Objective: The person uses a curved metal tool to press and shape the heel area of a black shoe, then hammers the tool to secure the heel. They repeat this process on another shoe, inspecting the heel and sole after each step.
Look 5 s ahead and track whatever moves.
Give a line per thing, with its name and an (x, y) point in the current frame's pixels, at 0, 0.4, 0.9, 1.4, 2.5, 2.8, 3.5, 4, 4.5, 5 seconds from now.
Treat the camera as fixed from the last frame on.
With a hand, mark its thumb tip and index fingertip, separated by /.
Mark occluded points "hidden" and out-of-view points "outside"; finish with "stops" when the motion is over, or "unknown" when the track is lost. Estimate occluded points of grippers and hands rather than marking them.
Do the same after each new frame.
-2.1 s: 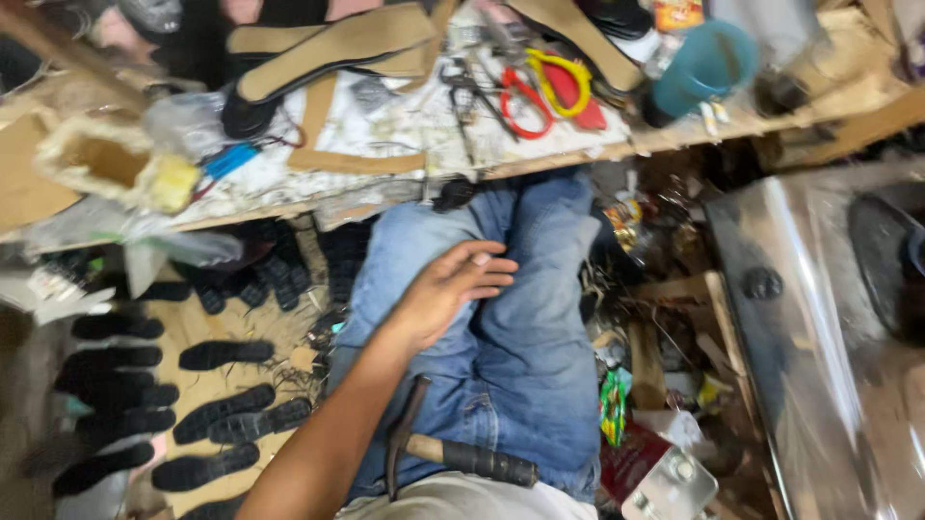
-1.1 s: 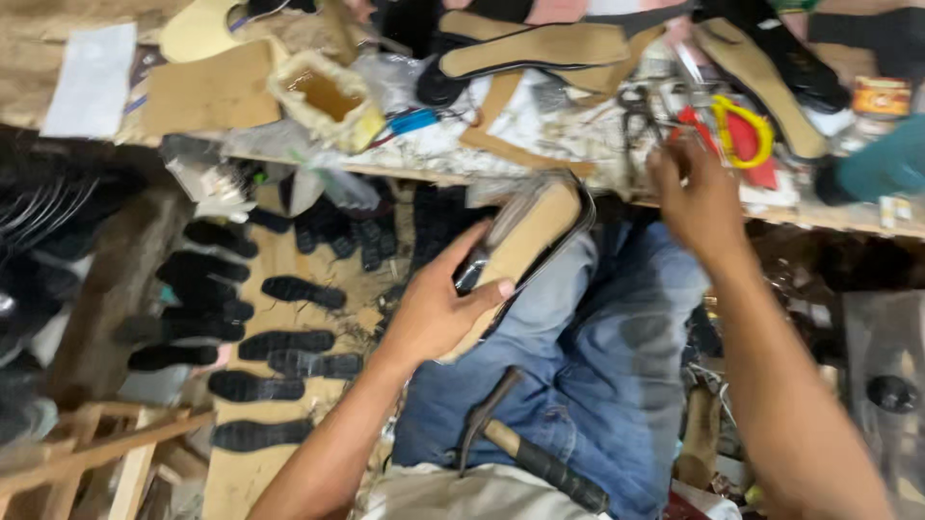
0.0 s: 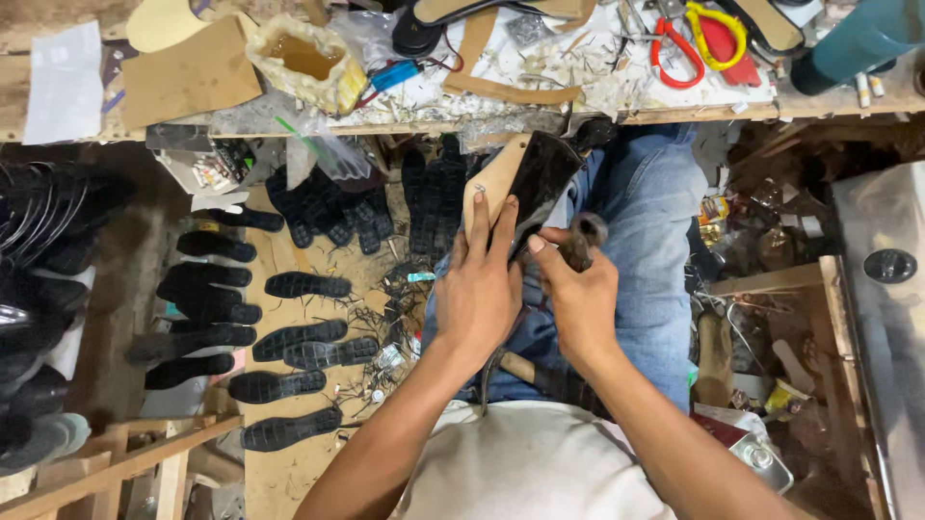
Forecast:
black shoe on a wooden last: (523, 195) (511, 193) (529, 200) (508, 191) (468, 226) (487, 225) (522, 203) (533, 216) (538, 200) (528, 233)
hammer with black-wrapped handle: (532, 373) (532, 373) (532, 373) (532, 373) (532, 373) (532, 373) (532, 373) (532, 373) (532, 373) (673, 323)
metal lasting pincers: (581, 241) (538, 218) (544, 248) (529, 234) (549, 254) (531, 251) (512, 257) (531, 257) (584, 278) (669, 313)
left hand: (516, 266)/(509, 195) (492, 239)/(477, 176) (503, 269)/(499, 203) (486, 211)/(469, 183) (488, 178)/(476, 158) (479, 197)/(476, 193) (482, 240)/(475, 200) (501, 248)/(496, 202) (514, 227)/(501, 177) (529, 193)/(527, 160)
right hand: (539, 246)/(541, 240) (516, 225)/(526, 218) (506, 237)/(514, 256) (528, 253)/(537, 256) (560, 281)/(552, 272) (537, 281)/(536, 276) (535, 276)/(532, 260) (542, 286)/(542, 270) (578, 351)/(598, 327) (644, 368)/(621, 336)

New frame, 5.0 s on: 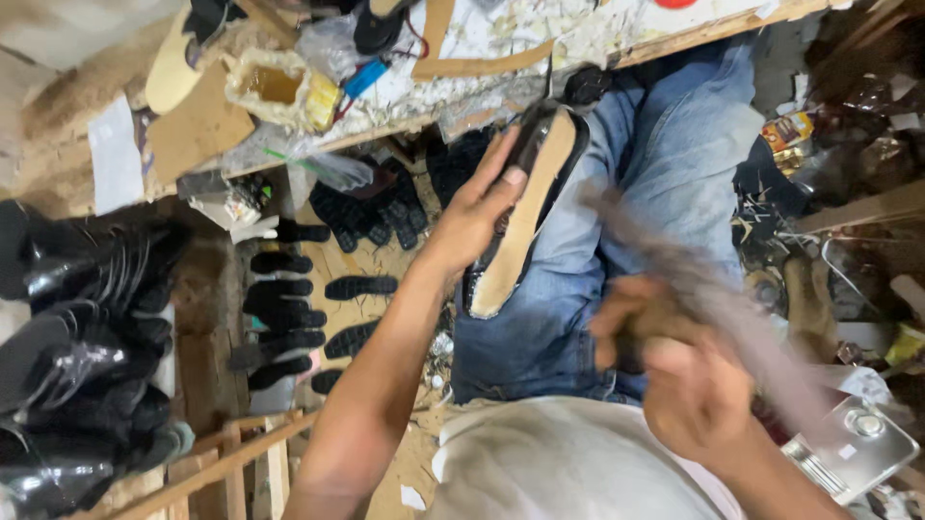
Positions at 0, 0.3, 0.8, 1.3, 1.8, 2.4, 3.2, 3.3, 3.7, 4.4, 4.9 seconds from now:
black shoe on a wooden last: (526, 209) (509, 216) (521, 219) (521, 214) (503, 211) (521, 231) (504, 192) (511, 194) (478, 198) (507, 159) (528, 156)
hammer with black-wrapped handle: (679, 296) (624, 264) (601, 245) (600, 261) (559, 381) (569, 377) stops
metal lasting pincers: (627, 302) (702, 343) (702, 343) (702, 343) (702, 343) (598, 305) (474, 259) (484, 257) (534, 162) (502, 206) (533, 198)
left hand: (514, 168)/(515, 129) (446, 165)/(502, 141) (456, 167)/(510, 138) (450, 163)/(506, 137) (528, 150)/(501, 102) (486, 286)/(448, 250) (477, 258)/(455, 198) (480, 257)/(458, 195) (450, 257)/(435, 204) (488, 241)/(464, 192) (499, 210)/(474, 165)
right hand: (634, 358)/(609, 321) (596, 288)/(582, 272) (579, 275)/(581, 261) (600, 293)/(593, 290) (585, 370)/(597, 342) (613, 307)/(619, 292) (555, 274)/(543, 217) (556, 266)/(548, 222) (566, 150)/(566, 142) (544, 226)/(536, 202) (572, 210)/(569, 195)

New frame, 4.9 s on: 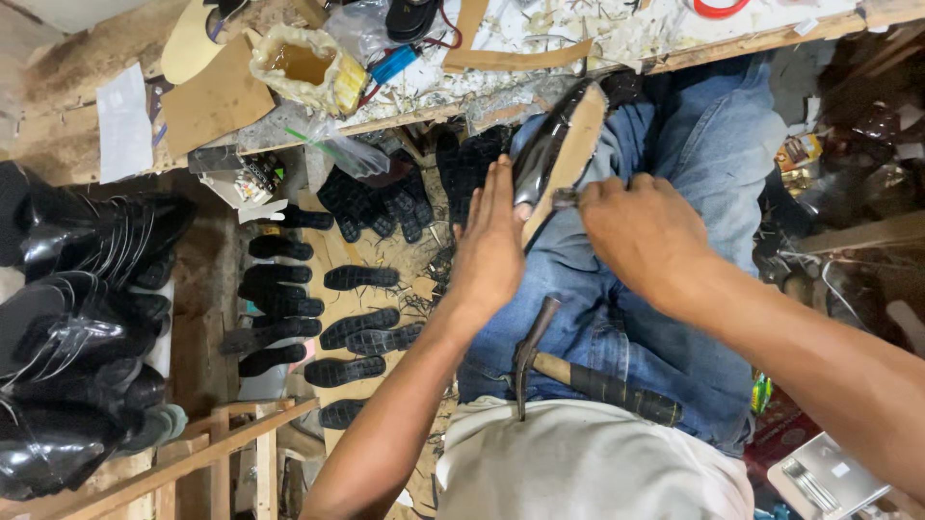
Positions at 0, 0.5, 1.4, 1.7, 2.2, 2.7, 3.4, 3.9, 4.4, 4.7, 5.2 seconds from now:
black shoe on a wooden last: (556, 156) (562, 162) (554, 166) (547, 209) (557, 218) (666, 223) outside outside outside (694, 211) (589, 191)
metal lasting pincers: (568, 198) (578, 190) (631, 94) outside stops
left hand: (522, 208)/(500, 161) (539, 188)/(522, 136) (540, 185)/(510, 140) (559, 225)/(537, 150) (424, 130)/(490, 128) (599, 148)/(661, 148) (666, 208)/(683, 204) (668, 214)/(684, 209) (701, 232)/(692, 160) (632, 215)/(597, 109) (525, 183)/(529, 158)
right hand: (597, 214)/(594, 198) (596, 207)/(590, 188) (655, 121)/(650, 103) (563, 166)/(541, 125) (617, 221)/(596, 254) (625, 310)/(721, 243) outside outside outside (760, 204)/(756, 207) (552, 223)/(542, 152)

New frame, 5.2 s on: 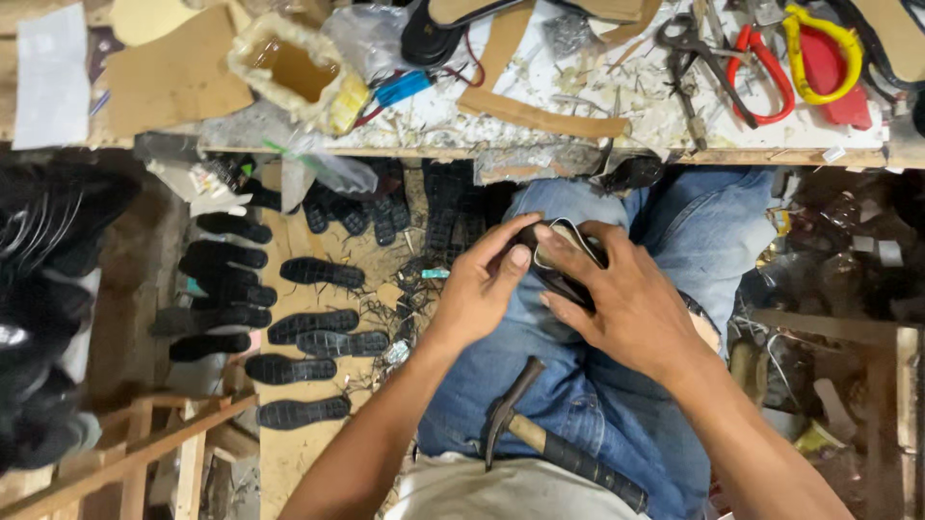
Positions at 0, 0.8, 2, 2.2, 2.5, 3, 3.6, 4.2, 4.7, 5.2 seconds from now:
black shoe on a wooden last: (593, 277) (592, 282) (584, 283) (592, 288) (589, 278) (550, 375) (552, 377) (553, 373) (554, 373) (612, 301)
left hand: (527, 253)/(533, 220) (528, 270)/(529, 226) (534, 271)/(519, 224) (544, 281)/(532, 228) (559, 271)/(540, 218) (552, 196)/(582, 227) (561, 227)/(571, 246) (561, 229)/(572, 246) (551, 220)/(567, 240) (575, 316)/(549, 246)
right hand: (548, 303)/(553, 231) (541, 306)/(579, 211) (543, 309)/(572, 209) (546, 311)/(575, 214) (555, 307)/(582, 207) (621, 312)/(611, 266) (600, 293)/(583, 269) (600, 311)/(583, 270) (570, 327)/(607, 271) (593, 341)/(594, 303)

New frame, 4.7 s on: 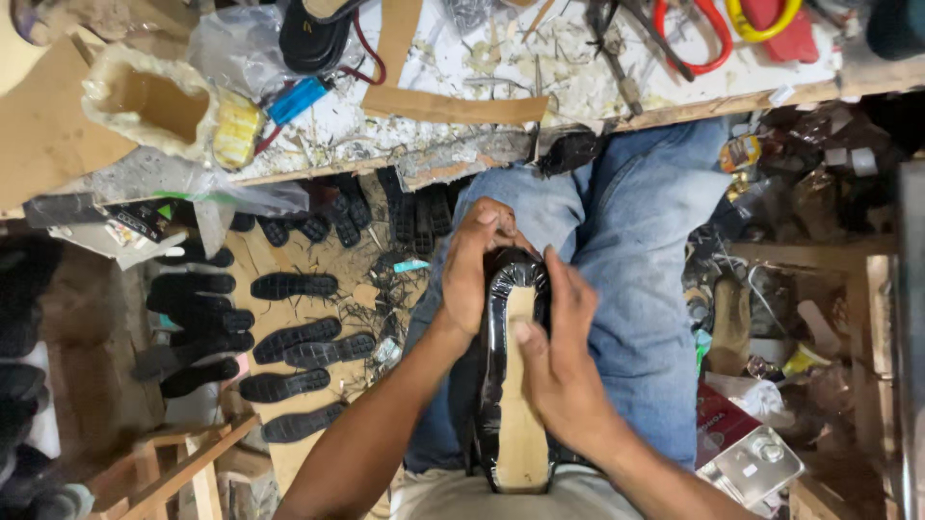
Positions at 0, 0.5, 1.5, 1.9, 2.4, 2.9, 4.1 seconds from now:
black shoe on a wooden last: (515, 373) (561, 289) (599, 303) (596, 306) (598, 299) (598, 290) (607, 288)
hammer with black-wrapped handle: (520, 448) (520, 448) (567, 328) (705, 351) (626, 347) (575, 345) (841, 334)
left hand: (488, 210)/(510, 226) (525, 312)/(487, 241) (543, 347)/(507, 262) (540, 348)/(509, 267) (543, 345)/(506, 262) (540, 336)/(501, 251) (586, 327)/(585, 266)
right hand: (522, 324)/(552, 257) (551, 331)/(543, 295) (594, 350)/(596, 349) (646, 348)/(650, 331) (626, 348)/(632, 330) (566, 366)/(569, 330) (778, 379)/(742, 366)

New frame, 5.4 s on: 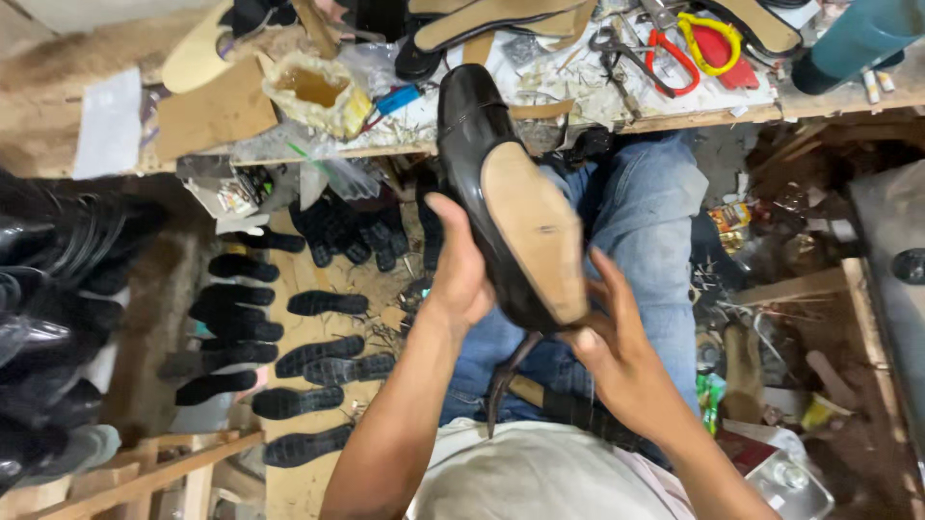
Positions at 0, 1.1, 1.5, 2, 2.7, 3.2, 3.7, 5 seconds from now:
black shoe on a wooden last: (510, 202) (479, 168) (571, 177) (477, 164) (564, 155) (590, 252) (590, 242) (589, 250)
metal lasting pincers: (624, 55) (636, 141) (624, 257) (601, 96) (618, 39) (628, 56) stops
curved tan cardboard strip: (542, 110) (542, 110) (542, 110) (542, 110) (542, 110) (542, 110) (499, 114) (591, 256)
left hand: (427, 203)/(527, 174) (441, 99)/(500, 119) (566, 158)/(593, 163) (428, 82)/(464, 94) (573, 157)/(560, 119) (547, 284)/(544, 226) (561, 259)/(549, 197) (548, 241)/(533, 220)
right hand: (577, 320)/(590, 264) (610, 149)/(617, 143) (620, 271)/(619, 291) (585, 110)/(571, 124) (612, 89)/(605, 59) (692, 211)/(704, 197) (509, 114)/(512, 101) (627, 262)/(670, 224)

